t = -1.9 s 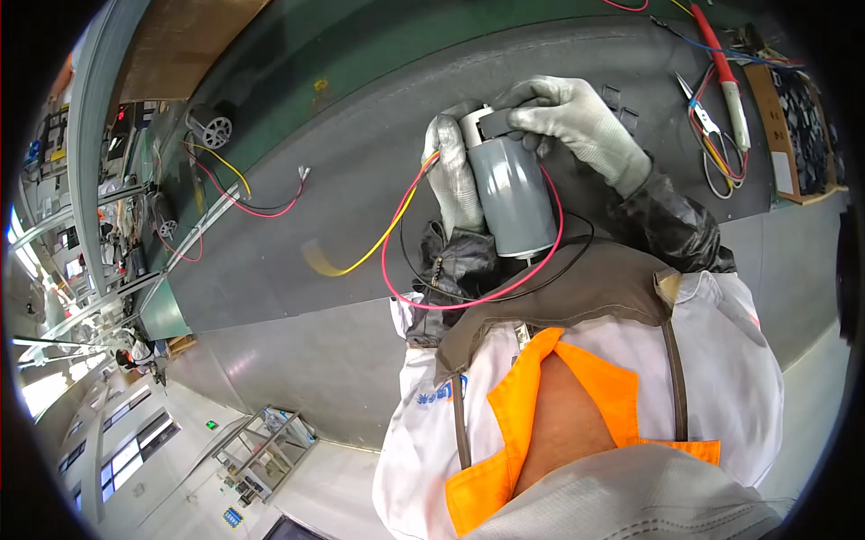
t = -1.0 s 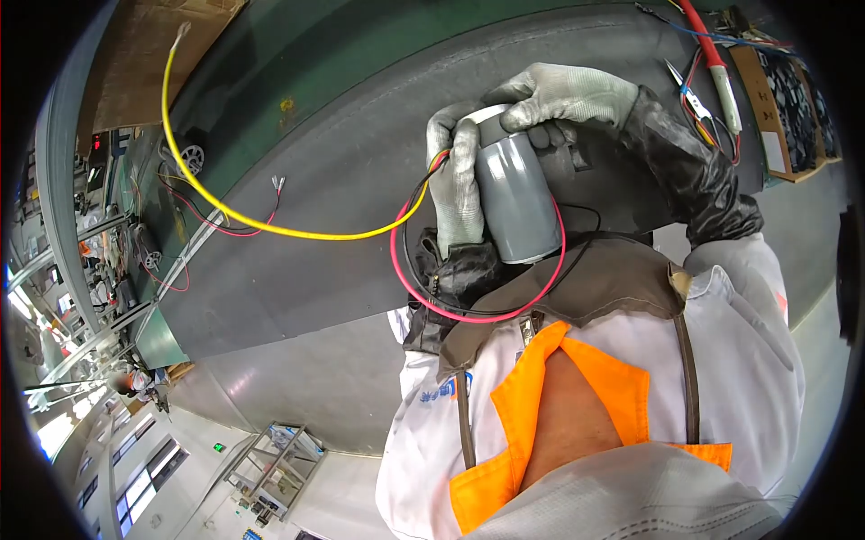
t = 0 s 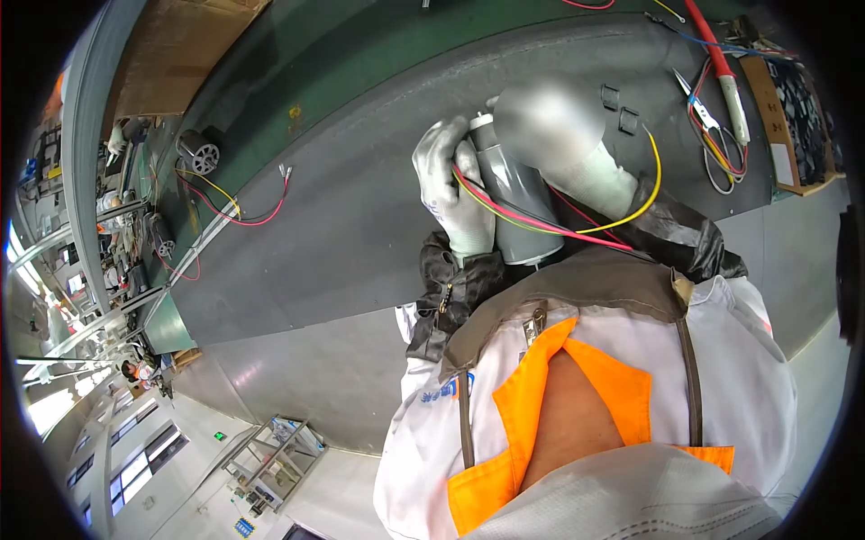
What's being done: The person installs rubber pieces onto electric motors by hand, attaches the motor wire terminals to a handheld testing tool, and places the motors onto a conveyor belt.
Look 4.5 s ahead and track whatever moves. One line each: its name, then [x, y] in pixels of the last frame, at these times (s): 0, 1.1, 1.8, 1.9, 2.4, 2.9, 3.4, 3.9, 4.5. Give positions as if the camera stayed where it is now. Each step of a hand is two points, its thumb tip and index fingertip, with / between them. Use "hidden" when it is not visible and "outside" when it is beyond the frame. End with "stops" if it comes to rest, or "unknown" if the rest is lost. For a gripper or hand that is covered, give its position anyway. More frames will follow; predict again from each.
grey electric motor with wires: [516, 196] [417, 91] [325, 27] stops
red and white test probe: [722, 67] [722, 67] [722, 67] [722, 67] [722, 67] [722, 67] [722, 67] [659, 38] [442, 39]
blue test lead with black clip: [680, 34] [680, 34] [680, 34] [696, 48] [616, 151] [613, 142] [594, 138] [613, 137] [609, 119]
left hand: [460, 139]/[454, 120] [449, 116]/[413, 77] [446, 290]/[456, 285] [476, 299]/[483, 287] [484, 142]/[504, 115] [519, 127]/[538, 101] [520, 125]/[544, 110] [527, 137]/[546, 127] [513, 131]/[530, 110]
right hand: [509, 123]/[495, 102] [447, 67]/[442, 56] [772, 71]/[763, 56] [745, 53]/[725, 40] [590, 166]/[547, 115] [589, 147]/[551, 83] [642, 145]/[616, 75] [688, 58]/[682, 47] [483, 17]/[469, 11]

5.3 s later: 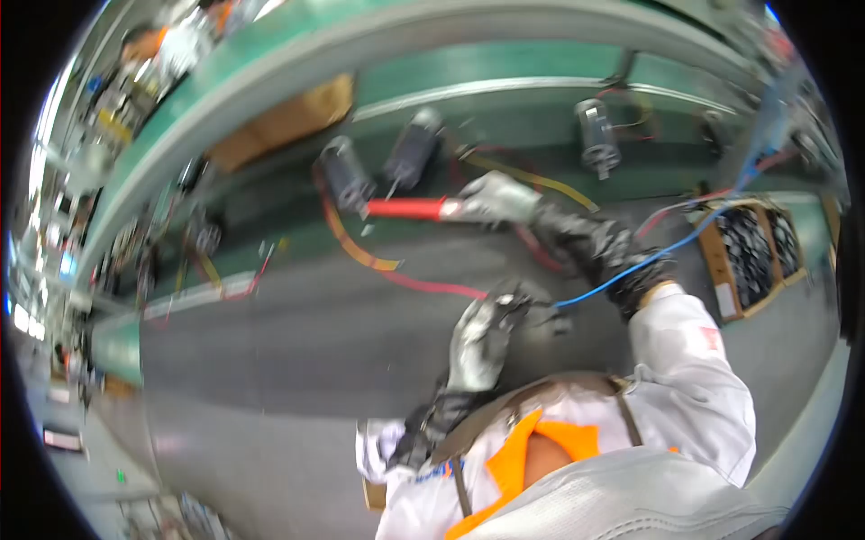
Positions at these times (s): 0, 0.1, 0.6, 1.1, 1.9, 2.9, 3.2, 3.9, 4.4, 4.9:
grey electric motor with wires: [346, 173] [346, 173] [346, 173] [346, 173] [346, 173] [346, 173] [393, 172] [384, 176] stops
grey electric motor with wires: [412, 148] [412, 148] [412, 148] [412, 148] [435, 196] [533, 323] [540, 322] [547, 313] stops
red and white test probe: [435, 209] [435, 208] [663, 214] [670, 228] stops
blue test lead with black clip: [561, 304] [557, 303] [564, 290] [670, 232] stops
small black rubber piece: [585, 280] [585, 280] [585, 280] [585, 280] hidden hidden hidden [539, 270] stops
left hand: [482, 307]/[497, 297] [482, 305]/[499, 296] [481, 288]/[499, 278] [334, 334]/[309, 330] [436, 212]/[396, 193] [517, 295]/[501, 272] [527, 290]/[519, 268] [517, 264]/[525, 254] [519, 262]/[528, 252] [524, 261]/[529, 253]
right hand: [451, 210]/[465, 211] [452, 207]/[463, 208] [682, 235]/[683, 222] [635, 227]/[613, 218] [593, 258]/[591, 245] [557, 229]/[544, 226] [484, 121]/[462, 126] [547, 263]/[538, 260] [549, 260]/[542, 257] [547, 256]/[536, 222]

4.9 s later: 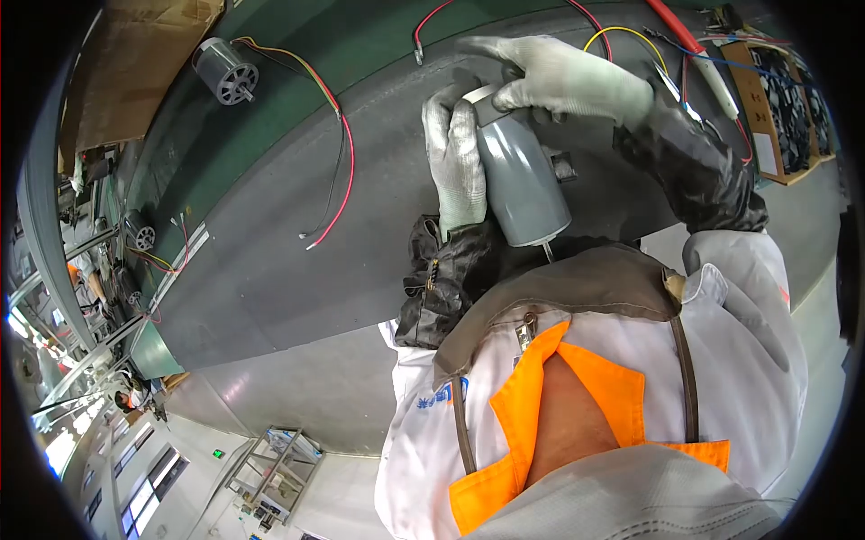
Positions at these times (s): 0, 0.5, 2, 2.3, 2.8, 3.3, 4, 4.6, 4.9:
grey electric motor with wires: [519, 175] [515, 164] [538, 172] [525, 210] [495, 198] [568, 175] [577, 172] [584, 167] [587, 165]
small black rubber piece: [564, 166] [564, 166] [564, 166] [564, 166] [577, 154] [570, 139] [557, 113] stops
left hand: [462, 105]/[469, 89] [471, 97]/[476, 83] [476, 126]/[483, 92] [418, 158]/[405, 136] [398, 161]/[411, 150] [511, 108]/[509, 93] [530, 103]/[529, 88] [558, 104]/[551, 91] [546, 99]/[539, 87]
right hand: [498, 91]/[469, 41] [493, 114]/[512, 115] [519, 89]/[503, 82] [446, 152]/[437, 144] [590, 165]/[586, 142] [616, 133]/[615, 119] [575, 108]/[561, 95] [571, 112]/[551, 102] [586, 114]/[568, 76]

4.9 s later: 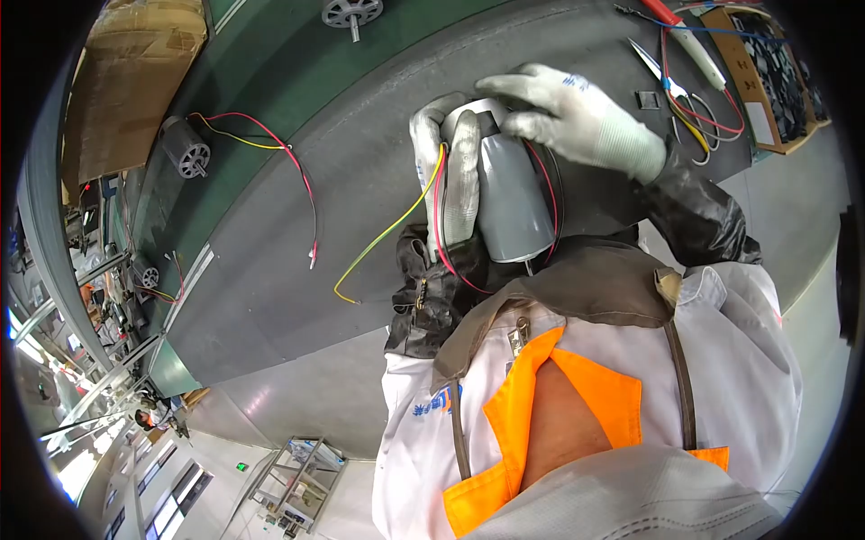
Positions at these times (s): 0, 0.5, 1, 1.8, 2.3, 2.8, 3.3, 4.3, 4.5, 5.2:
grey electric motor with wires: [510, 186] [510, 181] [518, 187] [262, 70] [251, 78] stops
red and white test probe: [685, 34] [685, 34] [685, 34] [685, 34] [685, 34] [685, 34] [685, 34] [685, 34] [685, 34] [465, 5]
blue test lead with black clip: [657, 23] [657, 23] [657, 23] [657, 23] [657, 23] [606, 143] [598, 138] [600, 148] [580, 141] [605, 124]
left hand: [463, 115]/[461, 101] [457, 129]/[449, 107] [462, 143]/[475, 125] [303, 88]/[285, 79] [430, 290]/[429, 277] [484, 181]/[486, 158] [480, 137]/[494, 117] [531, 129]/[534, 123] [524, 122]/[551, 112] [509, 144]/[524, 122]
right hand: [513, 124]/[488, 83] [504, 113]/[491, 90] [517, 113]/[498, 100] [397, 153]/[381, 119] [759, 52]/[745, 33] [594, 185]/[529, 141] [575, 160]/[514, 100] [569, 152]/[528, 100] [572, 151]/[539, 73] [520, 5]/[497, 2]

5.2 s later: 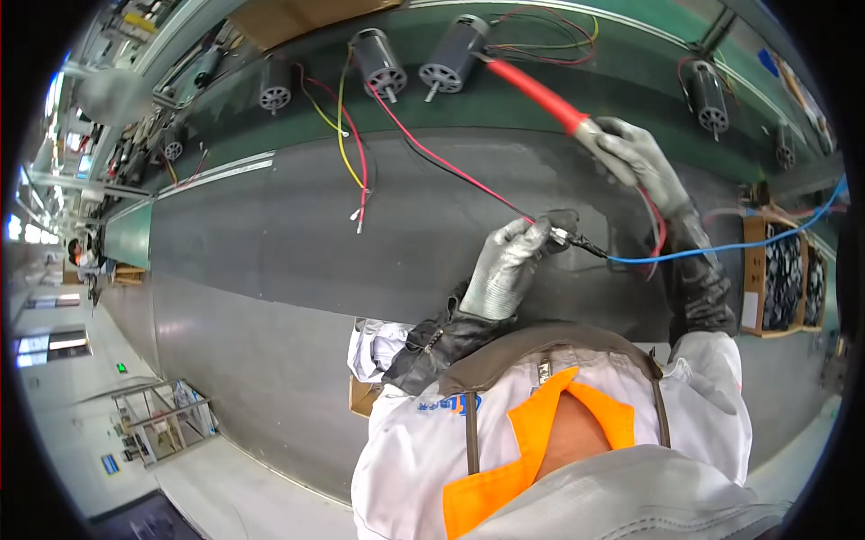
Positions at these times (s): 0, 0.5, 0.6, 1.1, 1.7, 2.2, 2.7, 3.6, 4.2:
grey electric motor with wires: [454, 55] [454, 55] [454, 55] [454, 55] [454, 55] [426, 54] [537, 223] [583, 265] [585, 265]
red and white test probe: [568, 116] [464, 105] [461, 103] [729, 209] [744, 236] stops
blue test lead with black clip: [614, 259] [623, 255] [619, 256] [594, 249] [720, 182] stops
small black rubber piece: [673, 260] [673, 260] [673, 260] [673, 260] [673, 260] [673, 260] [673, 260] [696, 274] hidden
left hand: [539, 224]/[557, 219] [535, 222]/[557, 218] [536, 227]/[558, 222] [533, 210]/[570, 214] [316, 227]/[283, 228] [446, 54]/[421, 22] [559, 229]/[515, 170] [590, 207]/[581, 193] [586, 206]/[585, 195]
right hand: [603, 136]/[590, 127] [487, 105]/[485, 93] [480, 107]/[483, 95] [733, 232]/[740, 225] [658, 194]/[665, 169] [730, 272]/[727, 257] [690, 276]/[702, 260] [690, 278]/[696, 270] [786, 416]/[806, 395]

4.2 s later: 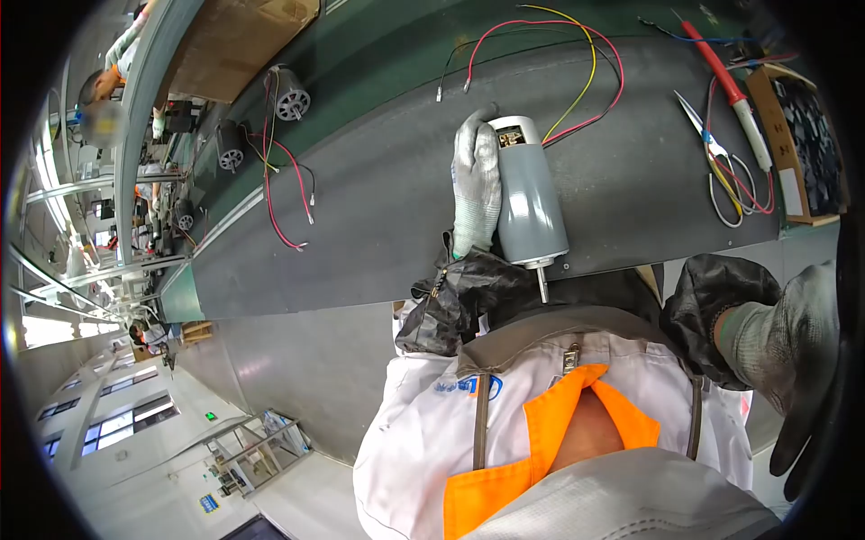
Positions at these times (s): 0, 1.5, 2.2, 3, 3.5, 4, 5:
grey electric motor with wires: [527, 193] [525, 189] [533, 187] [542, 178] [556, 182] [556, 178] [568, 193]
small black rubber piece: hidden hidden [519, 124] [534, 125] [542, 120] [539, 116] hidden
left hand: [483, 127]/[493, 116] [477, 125]/[491, 113] [502, 123]/[511, 107] [519, 119]/[521, 110] [534, 121]/[531, 102] [517, 134]/[528, 107] [520, 123]/[534, 122]

